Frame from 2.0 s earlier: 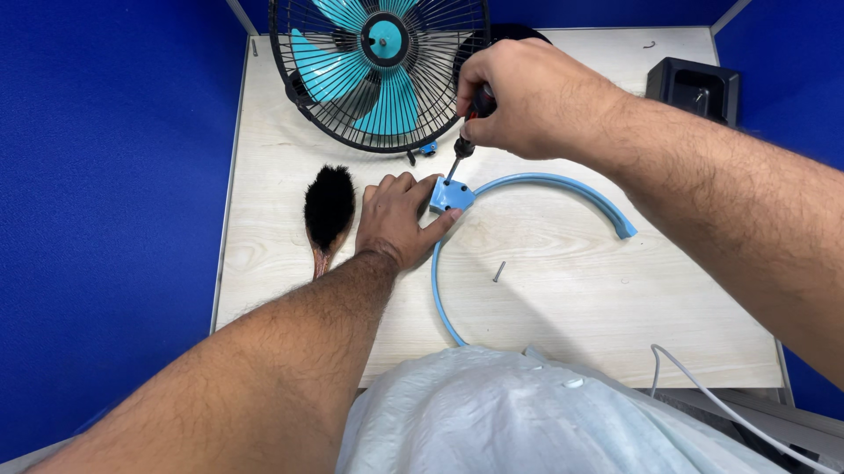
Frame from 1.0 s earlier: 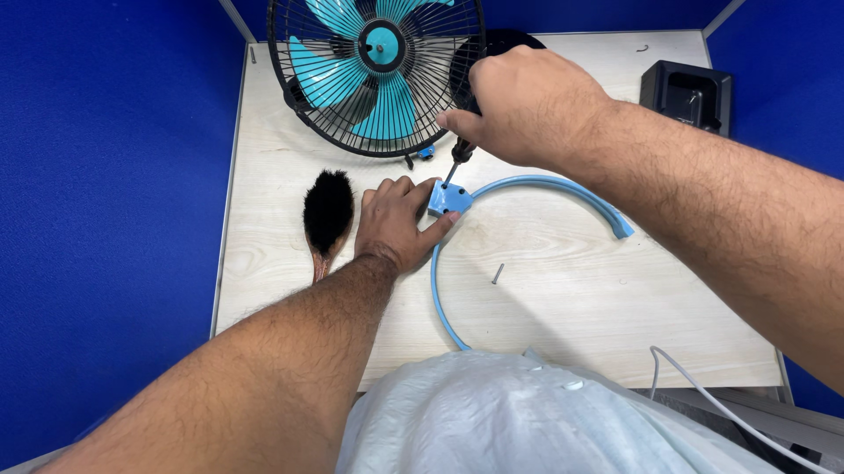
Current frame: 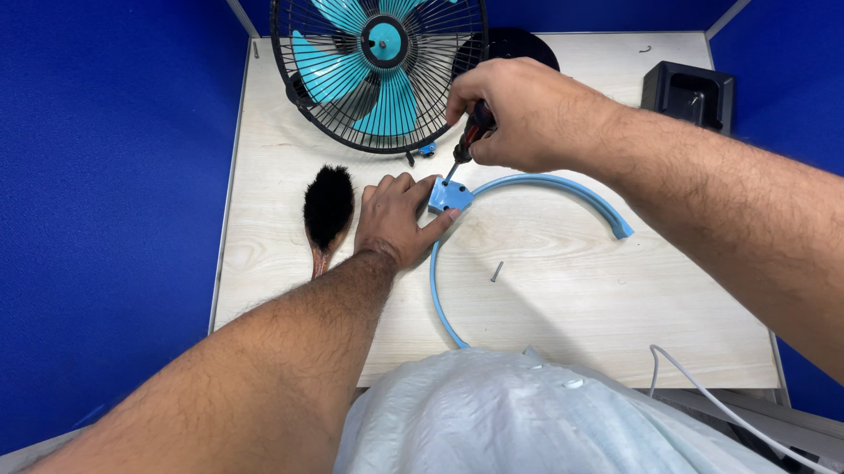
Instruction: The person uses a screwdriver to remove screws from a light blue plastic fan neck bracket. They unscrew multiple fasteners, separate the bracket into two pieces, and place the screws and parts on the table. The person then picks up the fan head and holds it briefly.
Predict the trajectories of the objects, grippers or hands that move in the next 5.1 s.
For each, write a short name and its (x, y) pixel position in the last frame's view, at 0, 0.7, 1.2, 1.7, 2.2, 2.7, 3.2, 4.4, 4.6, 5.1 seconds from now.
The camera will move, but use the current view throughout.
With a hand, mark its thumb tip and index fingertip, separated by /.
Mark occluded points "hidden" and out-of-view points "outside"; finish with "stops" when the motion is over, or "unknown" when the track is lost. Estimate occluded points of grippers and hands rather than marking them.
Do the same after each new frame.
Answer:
right hand: (467, 150)/(458, 119) (447, 132)/(464, 85) (458, 126)/(449, 88) (461, 124)/(462, 108) (460, 134)/(481, 113) (463, 132)/(482, 114) (468, 131)/(493, 111) (464, 109)/(490, 108) (468, 128)/(472, 106) (465, 128)/(486, 117)

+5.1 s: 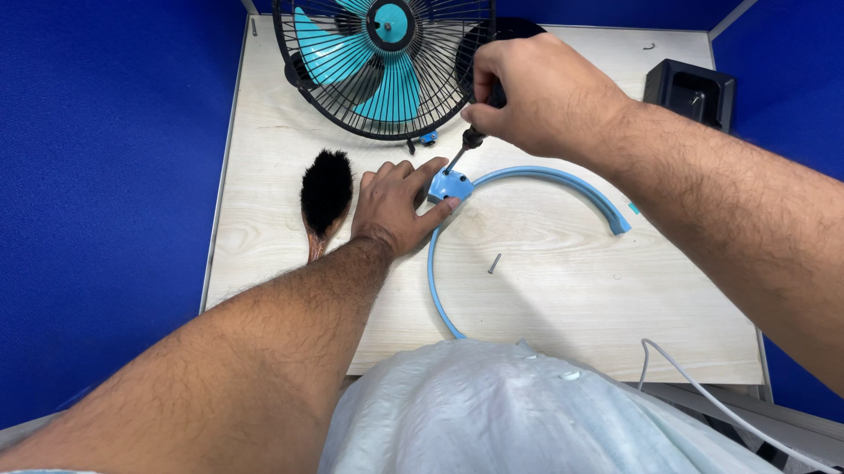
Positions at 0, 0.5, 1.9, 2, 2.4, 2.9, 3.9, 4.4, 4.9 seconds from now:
right hand: (473, 114)/(495, 104) (467, 110)/(509, 90) (482, 118)/(486, 104) (486, 129)/(486, 112) (484, 117)/(490, 104) (489, 106)/(507, 98) (468, 144)/(486, 101) (472, 139)/(485, 106) (490, 137)/(482, 114)

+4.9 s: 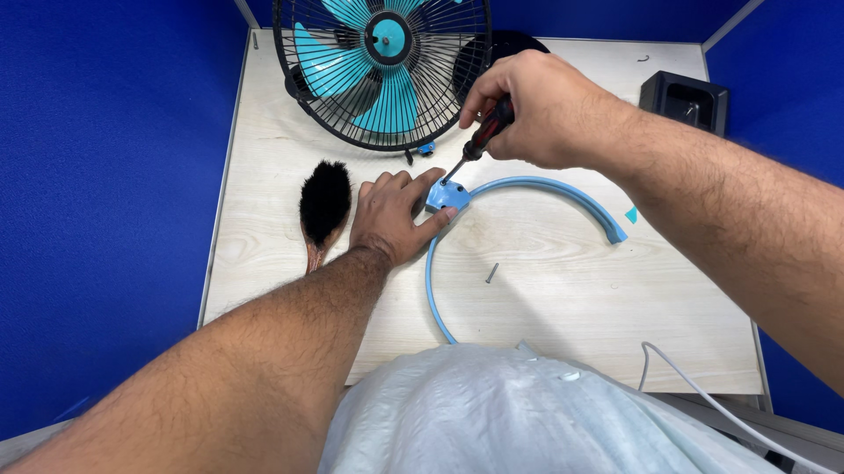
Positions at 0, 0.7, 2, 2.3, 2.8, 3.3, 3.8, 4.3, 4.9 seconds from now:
red and black screwdriver: (480, 142) (483, 142) (537, 141) (591, 199) (633, 217) (659, 228) (637, 241) (647, 236) (677, 285)
light blue curved fan bracket: (448, 196) (449, 196) (448, 197) (459, 199) (480, 187) (548, 152) (569, 225) (565, 223) (589, 245)
left hand: (457, 211)/(439, 173) (457, 212)/(440, 175) (455, 212)/(438, 176) (472, 219)/(446, 182) (489, 212)/(464, 175) (548, 161)/(517, 144) (560, 213)/(570, 240) (544, 213)/(569, 227) (568, 232)/(597, 249)
right hand: (488, 147)/(480, 125) (492, 147)/(490, 110) (557, 121)/(567, 126) (624, 183)/(623, 192) (675, 208)/(673, 215) (684, 235)/(690, 231) (659, 249)/(663, 249) (688, 251)/(679, 249) (720, 292)/(708, 294)

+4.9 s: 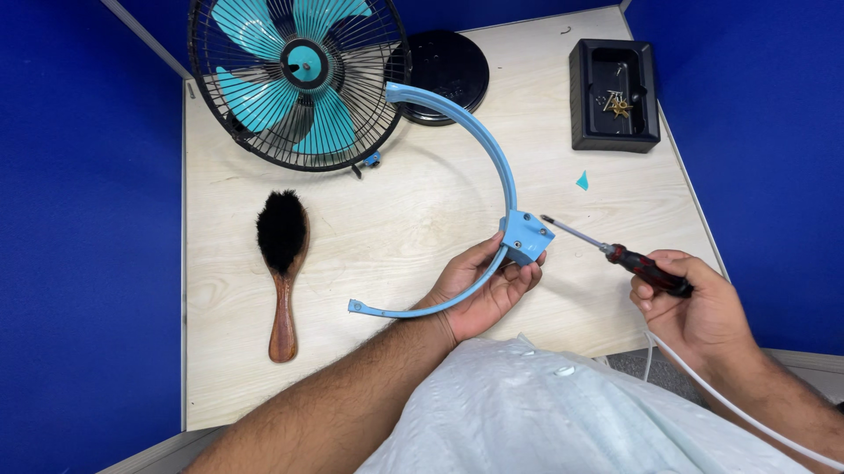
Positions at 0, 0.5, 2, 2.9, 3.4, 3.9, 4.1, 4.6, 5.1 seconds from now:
red and black screwdriver: (622, 257) (620, 236) (573, 202) (616, 260) (587, 250) (580, 238) (581, 232) (517, 225) (546, 142)
light blue curved fan bracket: (525, 237) (523, 251) (491, 251) (503, 234) (501, 215) (499, 198) (493, 193) (417, 197) (383, 203)
long silver screw: (459, 269) (459, 269) hidden hidden hidden hidden (362, 264) (398, 317) (398, 317)
left hand: (501, 229)/(534, 239) (498, 244)/(530, 256) (465, 245)/(500, 250) (473, 232)/(488, 255) (402, 324)/(420, 324) (364, 292)/(377, 272) (334, 248)/(344, 240) (434, 207)/(423, 163) (395, 209)/(387, 170)
right hand: (664, 257)/(653, 260) (660, 243)/(648, 244) (593, 183)/(612, 163) (525, 220)/(545, 240) (510, 203)/(519, 216) (505, 186)/(516, 194) (495, 185)/(513, 187) (436, 173)/(443, 169) (630, 72)/(595, 113)

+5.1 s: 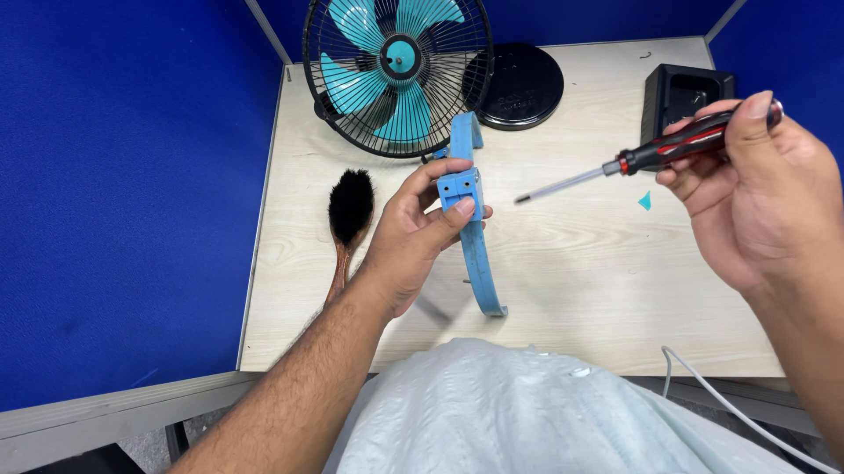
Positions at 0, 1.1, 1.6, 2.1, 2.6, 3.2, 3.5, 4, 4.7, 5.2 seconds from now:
red and black screwdriver: (641, 158) (581, 169) (578, 180) (583, 186) (587, 191) (586, 189) (585, 189) (590, 190) stops
light blue curved fan bracket: (462, 194) (442, 191) (442, 191) (447, 191) stops
left hand: (474, 200)/(469, 163) (435, 174)/(456, 163) (437, 176)/(459, 164) (444, 176)/(463, 163) (448, 177)/(466, 161) (448, 178)/(464, 163) (451, 178)/(460, 163) (467, 185)/(457, 170) (465, 186)/(452, 170) (472, 191)/(459, 175)
right hand: (752, 97)/(701, 135) (679, 138)/(646, 157) (649, 165)/(628, 168) (637, 156)/(620, 173) (638, 165)/(620, 184) (643, 166)/(631, 184) (637, 195)/(639, 161) (639, 200)/(641, 175) (659, 173)/(632, 179) (656, 179)/(631, 174)

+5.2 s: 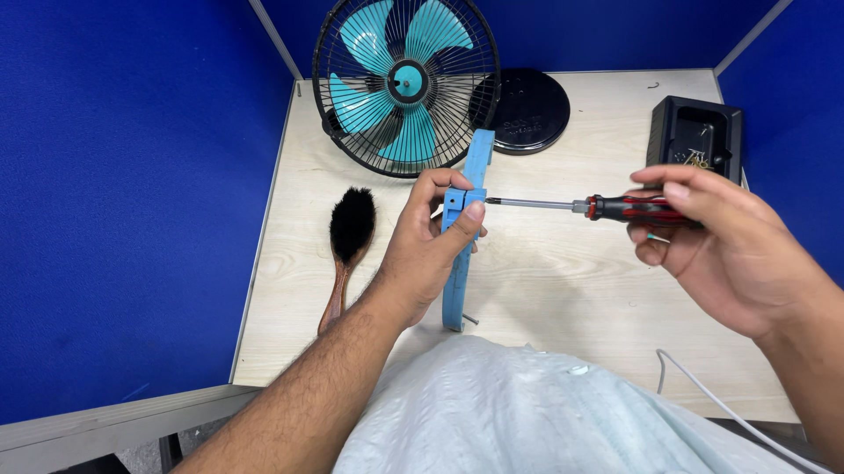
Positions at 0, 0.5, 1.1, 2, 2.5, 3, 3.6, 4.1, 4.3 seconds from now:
red and black screwdriver: (601, 208) (597, 225) (595, 223) (587, 254) (578, 247) (567, 239) stops
light blue curved fan bracket: (464, 209) (465, 209) (462, 209) (544, 230) (544, 244) (539, 253) stops
left hand: (485, 205)/(472, 189) (483, 206)/(471, 189) (481, 205)/(469, 188) (579, 258)/(534, 203) (563, 270)/(541, 223) (554, 276)/(542, 234) stops
right hand: (665, 198)/(640, 193) (650, 226)/(632, 216) (655, 210)/(629, 228) (584, 263)/(602, 236) (566, 224)/(532, 230) (559, 237)/(530, 237) (554, 237)/(532, 237) (561, 242)/(535, 241) (561, 240)/(535, 239)

